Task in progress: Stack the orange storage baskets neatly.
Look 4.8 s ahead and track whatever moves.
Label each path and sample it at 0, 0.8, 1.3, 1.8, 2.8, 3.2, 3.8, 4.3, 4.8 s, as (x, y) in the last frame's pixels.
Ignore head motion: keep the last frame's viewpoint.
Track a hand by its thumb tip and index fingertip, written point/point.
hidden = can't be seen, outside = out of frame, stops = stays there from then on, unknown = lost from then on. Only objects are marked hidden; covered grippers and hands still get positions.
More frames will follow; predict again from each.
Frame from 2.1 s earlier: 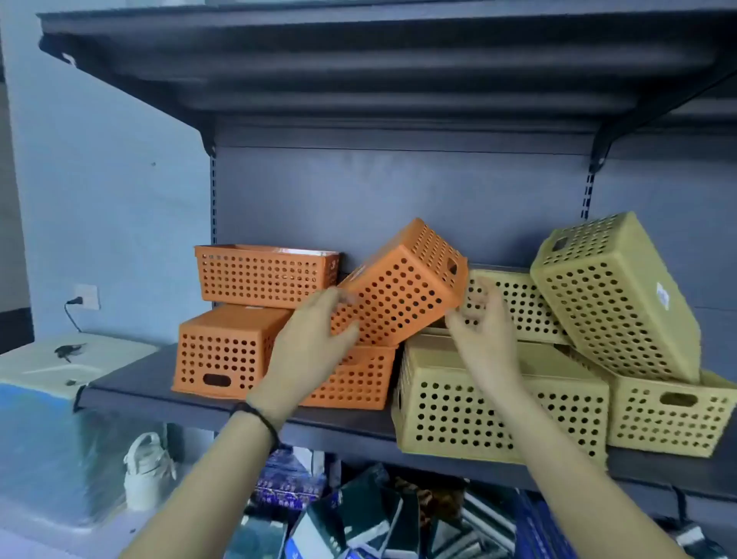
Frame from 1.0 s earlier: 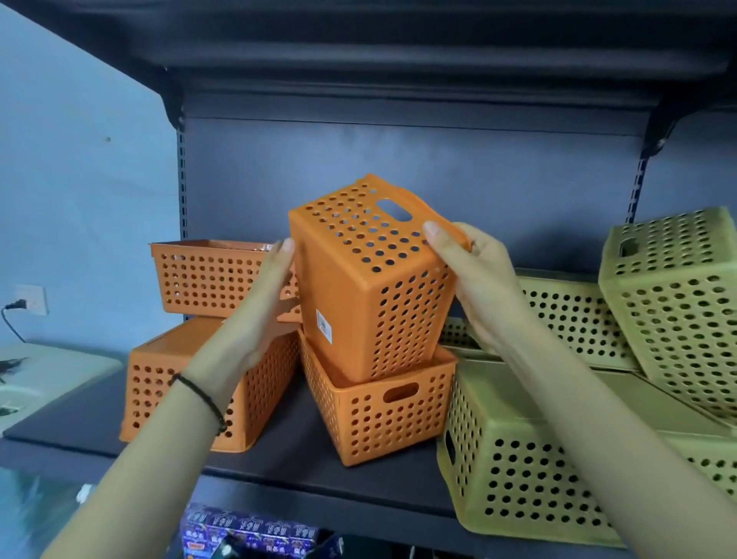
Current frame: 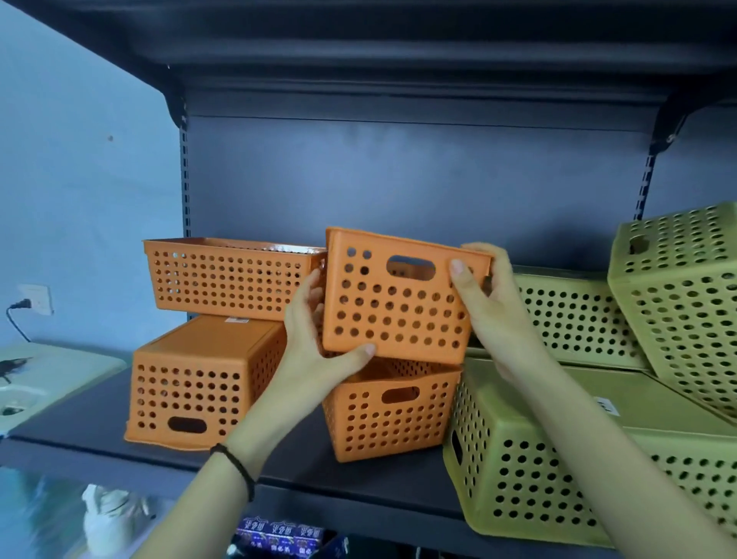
orange perforated basket: (401, 297) (380, 311) (365, 347) (362, 355) (360, 369) stops
orange perforated basket: (234, 278) (234, 278) (234, 278) (234, 278) (303, 202) (370, 292) (370, 316) (361, 340) (348, 346)
orange perforated basket: (204, 380) (204, 380) (204, 380) (204, 380) (204, 380) (204, 380) (204, 380) (204, 380) (219, 372)
left hand: (377, 350)/(324, 267) (365, 361)/(324, 290) (366, 385)/(303, 303) (330, 357)/(328, 342) (267, 219)/(251, 198) (316, 277)/(318, 252) (347, 308)/(335, 284) (343, 352)/(318, 304) (249, 399)/(243, 352)
right hand: (451, 256)/(457, 247) (425, 273)/(430, 262) (414, 357)/(412, 330) (411, 376)/(418, 340) (420, 301)/(437, 263) (430, 264)/(444, 235) (414, 288)/(432, 261) (403, 355)/(416, 325) (385, 358)/(395, 331)

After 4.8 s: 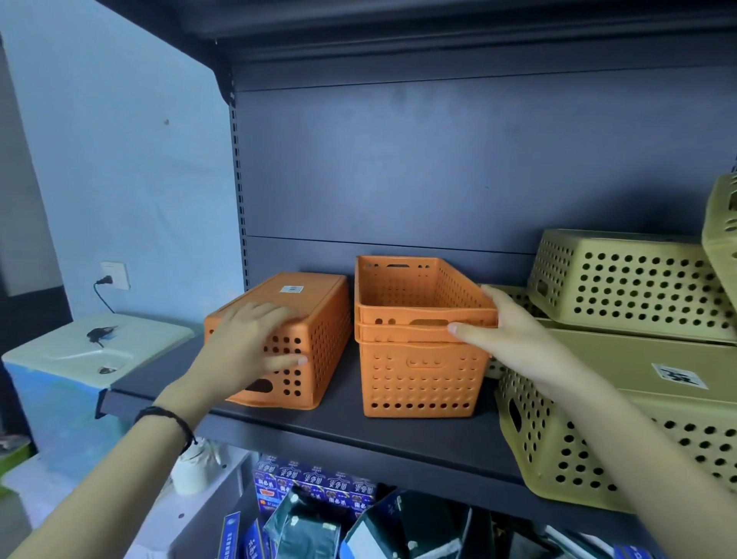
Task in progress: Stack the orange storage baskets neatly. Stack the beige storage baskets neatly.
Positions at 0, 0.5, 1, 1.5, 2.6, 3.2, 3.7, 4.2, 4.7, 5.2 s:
orange perforated basket: (420, 337) (420, 337) (420, 337) (420, 337) (420, 337) (420, 337) (387, 335) (300, 319) (294, 304) (294, 304)
orange perforated basket: (420, 378) (420, 378) (420, 378) (420, 378) (420, 378) (420, 378) (385, 376) (301, 357) (294, 333) (294, 333)
orange perforated basket: (418, 304) (418, 304) (418, 304) (418, 304) (418, 304) (418, 304) (387, 316) (299, 302) (294, 288) (294, 288)
orange perforated basket: (282, 337) (277, 337) (261, 211) (368, 206) (422, 254) (420, 284) (388, 285) (302, 272) (295, 262) (295, 262)
left hand: (312, 362)/(302, 319) (229, 397)/(269, 314) (243, 237)/(181, 203) (333, 215)/(294, 215) (375, 269)/(352, 205) (385, 286)/(365, 263) (361, 333)/(327, 283) (264, 314)/(234, 258) (416, 341)/(423, 330) outside
right hand: (444, 325)/(455, 297) (445, 324)/(456, 288) (447, 322)/(459, 286) (439, 310)/(479, 244) (474, 270)/(469, 235) (449, 299)/(499, 241) (407, 306)/(445, 267) (336, 299)/(356, 251) (478, 312)/(472, 291) outside

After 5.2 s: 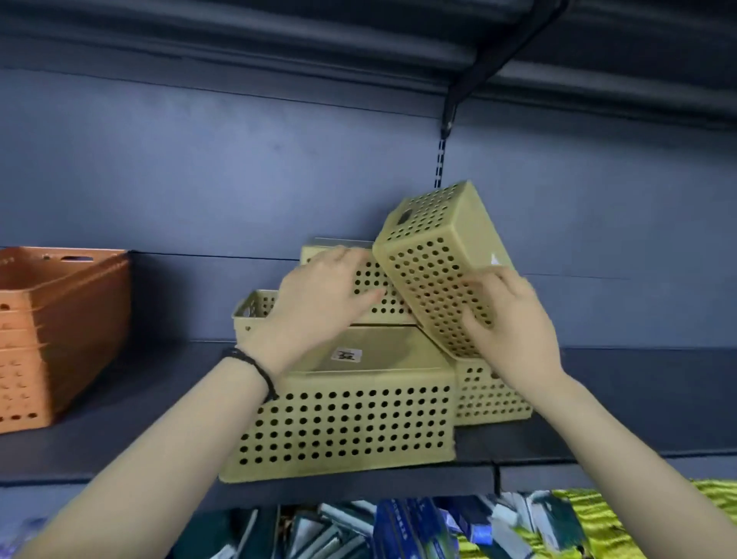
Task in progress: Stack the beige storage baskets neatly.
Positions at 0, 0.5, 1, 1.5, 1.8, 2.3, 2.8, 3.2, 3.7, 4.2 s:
beige perforated basket: (447, 265) (460, 268) (501, 252) (501, 285) (511, 298) (507, 308) (495, 323) (488, 336) (498, 335) (500, 335)
beige perforated basket: (489, 392) (489, 392) (489, 392) (489, 392) (489, 392) (489, 392) (489, 392) (489, 392) (504, 390) (506, 387)
beige perforated basket: (368, 288) (368, 288) (368, 288) (368, 288) (368, 288) (368, 288) (368, 288) (368, 288) (368, 288) (348, 275)
left hand: (384, 284)/(374, 252) (410, 233)/(403, 246) (466, 228)/(463, 211) (469, 279)/(470, 257) (477, 284)/(494, 261) (478, 291)/(496, 269) (468, 319)/(483, 307) (494, 343)/(462, 323) (485, 341)/(460, 327) (323, 273)/(310, 241)
right hand: (467, 305)/(463, 278) (484, 320)/(493, 279) (586, 252)/(575, 246) (584, 270)/(535, 270) (578, 291)/(549, 289) (574, 308)/(545, 295) (547, 329)/(561, 294) (559, 334)/(545, 324) (511, 355)/(497, 347) (521, 345)/(515, 354)

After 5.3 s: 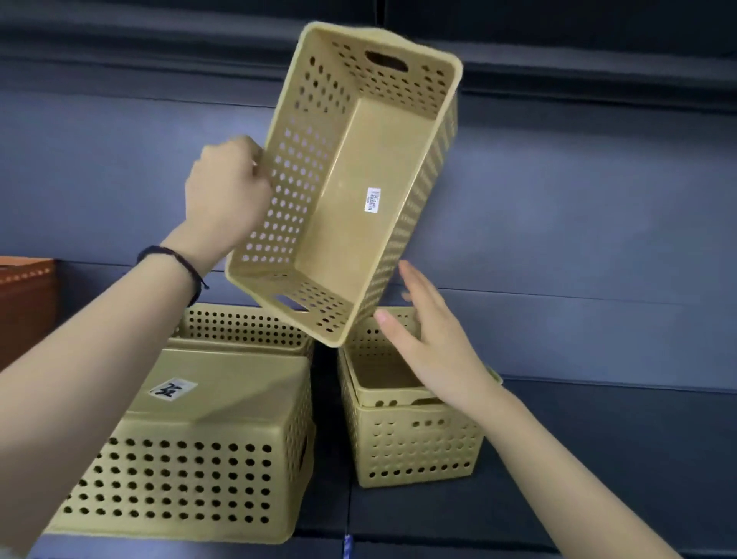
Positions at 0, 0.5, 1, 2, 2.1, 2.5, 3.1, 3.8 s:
beige perforated basket: (346, 184) (434, 262) (477, 335) (440, 359) (438, 358) (454, 381) stops
beige perforated basket: (242, 330) (242, 330) (242, 330) (242, 330) (242, 330) (250, 342) (249, 334) (243, 312)
left hand: (253, 168)/(257, 166) (324, 189)/(347, 213) (389, 264)/(419, 295) (406, 358)/(357, 330) (393, 353)/(365, 336) (302, 351)/(291, 342) (276, 324)/(266, 342) (242, 276)/(232, 281)
right hand: (378, 308)/(399, 257) (488, 259)/(444, 256) (511, 291)/(459, 293) (483, 348)/(460, 333) (492, 352)/(462, 334) (490, 355)/(461, 351) (521, 353)/(494, 361) (520, 353)/(490, 359)

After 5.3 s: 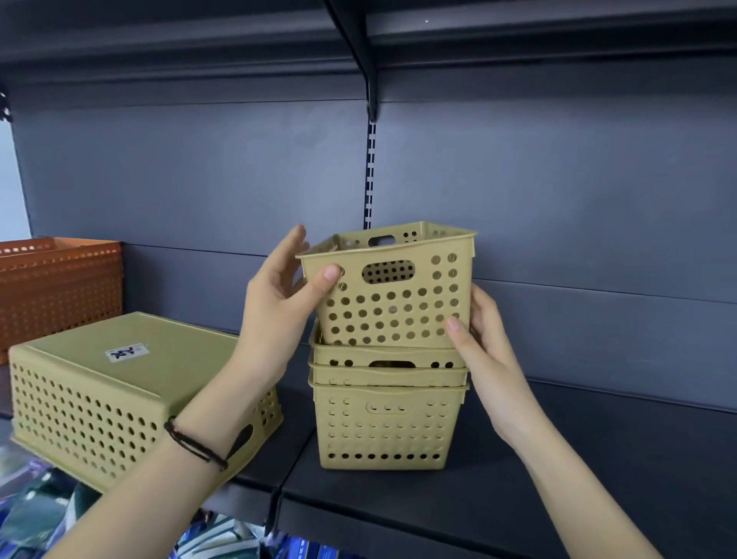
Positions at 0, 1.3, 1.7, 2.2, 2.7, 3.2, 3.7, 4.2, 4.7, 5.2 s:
beige perforated basket: (389, 288) (371, 327) stops
beige perforated basket: (140, 398) (140, 398) (131, 423) (160, 389) (186, 373) (185, 312) (189, 135) (294, 143) (316, 222) (386, 255)
left hand: (337, 270)/(310, 226) (295, 343)/(299, 309) (221, 456)/(219, 373) (261, 392)/(246, 351) (216, 416)/(261, 327) (214, 368)/(214, 280) (243, 244)/(91, 154) (304, 259)/(248, 186) (302, 245)/(265, 166) (338, 263)/(315, 220)
right hand: (446, 321)/(452, 280) (414, 372)/(461, 310) (417, 373)/(461, 311) (418, 373)/(463, 310) (418, 375)/(463, 312) (416, 374)/(464, 311) (444, 336)/(441, 303) (373, 222)/(364, 178) (386, 249)/(358, 215) (448, 233)/(471, 193)

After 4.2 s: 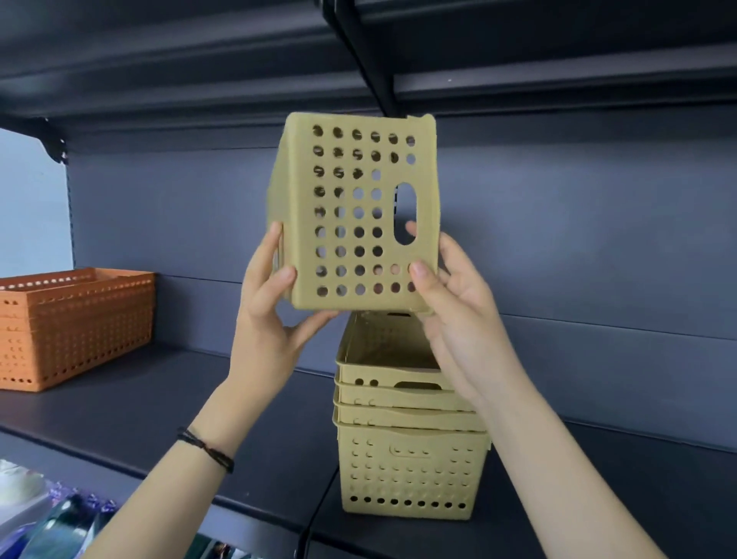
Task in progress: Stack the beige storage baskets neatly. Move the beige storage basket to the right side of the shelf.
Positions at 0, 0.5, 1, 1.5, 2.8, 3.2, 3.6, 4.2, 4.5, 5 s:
beige perforated basket: (409, 417) (409, 417) (409, 417) (409, 417) (285, 389) (265, 369) (272, 364) (246, 366) (277, 350) (556, 443)
beige perforated basket: (410, 471) (410, 471) (410, 471) (410, 471) (287, 427) (265, 410) (272, 404) (248, 410) (282, 398) (553, 519)
beige perforated basket: (405, 398) (405, 398) (405, 398) (405, 398) (281, 369) (260, 350) (265, 346) (236, 346) (266, 330) (558, 416)
beige perforated basket: (397, 357) (397, 357) (397, 357) (397, 357) (254, 344) (227, 328) (237, 327) (189, 327) (215, 306) (562, 399)
beige perforated basket: (355, 212) (366, 278) (426, 306) (423, 315) (265, 317) (239, 307) (249, 304) (204, 304) (227, 279) (565, 353)
left hand: (340, 299)/(300, 239) (342, 288)/(309, 215) (374, 305)/(351, 263) (381, 344)/(343, 292) (306, 394)/(257, 324) (282, 417)/(257, 356) (215, 337)/(204, 313) (184, 355)/(181, 322) (204, 342)/(201, 305) (459, 427)/(409, 352)
right hand: (408, 267)/(400, 227) (418, 292)/(393, 260) (479, 279)/(498, 239) (462, 314)/(487, 268) (385, 331)/(378, 315) (377, 351)/(375, 345) (350, 339)/(343, 337) (307, 362)/(335, 340) (361, 359)/(386, 325) outside

